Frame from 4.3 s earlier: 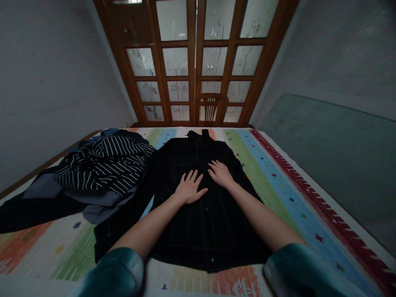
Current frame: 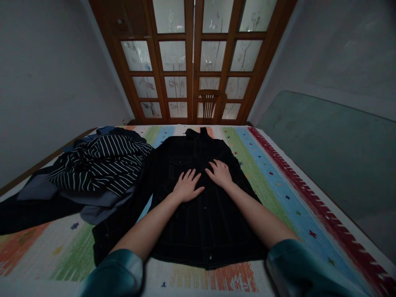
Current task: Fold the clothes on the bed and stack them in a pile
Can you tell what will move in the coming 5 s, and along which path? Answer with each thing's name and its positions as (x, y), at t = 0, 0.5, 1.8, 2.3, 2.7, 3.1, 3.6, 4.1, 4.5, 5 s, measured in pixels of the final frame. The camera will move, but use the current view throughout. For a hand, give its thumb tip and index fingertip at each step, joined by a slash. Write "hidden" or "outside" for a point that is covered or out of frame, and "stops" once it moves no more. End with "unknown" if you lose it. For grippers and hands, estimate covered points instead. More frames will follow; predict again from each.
left hand: (204, 188)/(200, 174) (173, 166)/(177, 162) (169, 148)/(175, 151) (173, 169)/(169, 157) (164, 162)/(168, 157) (170, 163)/(173, 156) (194, 169)/(185, 160) unknown
right hand: (207, 169)/(209, 162) (207, 170)/(209, 163) (185, 170)/(185, 168) (220, 182)/(221, 172) (224, 175)/(224, 175) (224, 191)/(220, 184) (229, 186)/(226, 175) (207, 189)/(207, 174) (205, 184)/(207, 176) (201, 159)/(204, 153)

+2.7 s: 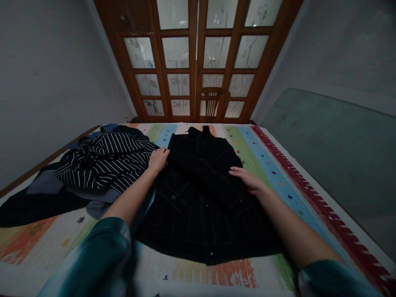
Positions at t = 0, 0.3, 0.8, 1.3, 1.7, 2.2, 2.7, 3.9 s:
left hand: (167, 160)/(170, 155) (172, 161)/(176, 154) (196, 167)/(187, 158) unknown
right hand: (227, 173)/(226, 173) (226, 189)/(222, 182) (231, 184)/(228, 174) (209, 186)/(210, 172) (207, 182)/(209, 174) (204, 157)/(206, 151) (207, 147)/(208, 147) (210, 132)/(209, 131)

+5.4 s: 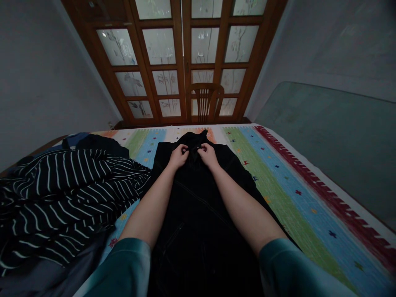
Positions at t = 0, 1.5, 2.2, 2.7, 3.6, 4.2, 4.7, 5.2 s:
left hand: (188, 153)/(188, 149) (189, 150)/(189, 150) (192, 150)/(192, 149) (191, 150)/(192, 152) (189, 156)/(192, 148) (188, 152)/(187, 142) (182, 143)/(179, 142) (176, 153)/(175, 151)
right hand: (197, 150)/(196, 150) (190, 155)/(191, 154) (192, 152)/(194, 155) (192, 153)/(194, 156) (196, 151)/(196, 147) (201, 149)/(199, 146) (202, 142)/(205, 131) (205, 141)/(199, 132)

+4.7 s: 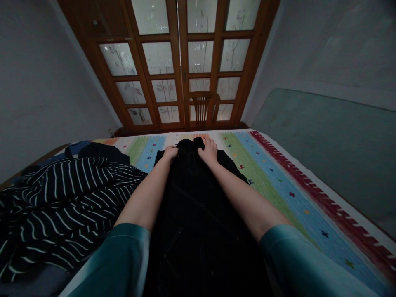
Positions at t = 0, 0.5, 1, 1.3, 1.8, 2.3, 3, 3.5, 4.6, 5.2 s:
black denim jacket: (199, 216) (197, 215) (202, 220) (202, 221) (202, 222) (202, 219) (202, 221) (203, 223) (207, 231) (210, 255)
left hand: (181, 149)/(178, 148) (175, 159)/(174, 157) (173, 149)/(176, 144) (175, 153)/(173, 156) (178, 162)/(176, 159) (186, 166)/(185, 154) (195, 173)/(189, 163) (196, 177)/(189, 167) (148, 236)/(129, 214) outside/(127, 285)
right hand: (200, 148)/(202, 137) (202, 147)/(197, 138) (211, 156)/(202, 149) (212, 160)/(205, 150) (208, 159)/(206, 156) (195, 166)/(197, 155) (197, 166)/(201, 157) (198, 171)/(199, 163) (267, 231)/(270, 212) (327, 286)/(315, 277)

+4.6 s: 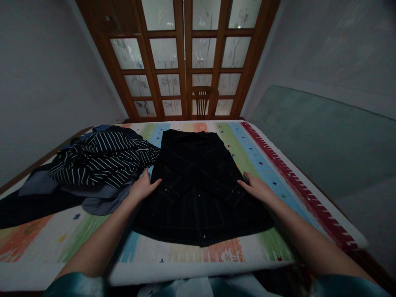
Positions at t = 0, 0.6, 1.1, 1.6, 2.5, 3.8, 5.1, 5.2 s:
black denim jacket: (198, 180) (197, 181) (197, 153) (193, 140) (192, 151) stops
left hand: (160, 179)/(147, 169) (151, 194)/(151, 194) (140, 155)/(142, 152) unknown
right hand: (237, 181)/(242, 172) (258, 193)/(256, 194) unknown

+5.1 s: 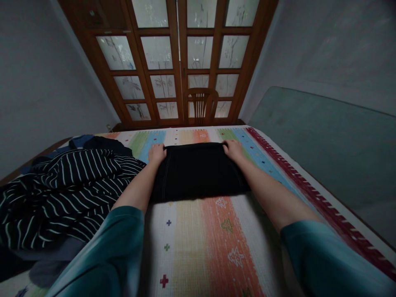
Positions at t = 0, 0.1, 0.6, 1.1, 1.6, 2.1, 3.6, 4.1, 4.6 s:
black denim jacket: (197, 171) (196, 169) (195, 171) (195, 171) (194, 172) (197, 173) (247, 168) (272, 165) hidden
left hand: (166, 150)/(164, 148) (165, 150)/(163, 146) (190, 159)/(182, 153) (188, 169)/(181, 157) (168, 178)/(158, 169) (155, 180)/(147, 175) (203, 187)/(200, 172) (200, 186)/(198, 178) (200, 186)/(198, 180)
right hand: (223, 146)/(221, 144) (221, 146)/(219, 142) (198, 156)/(200, 150) (205, 164)/(208, 154) (215, 164)/(222, 155) (229, 162)/(228, 167) (291, 179)/(295, 176) (307, 186)/(311, 187) unknown

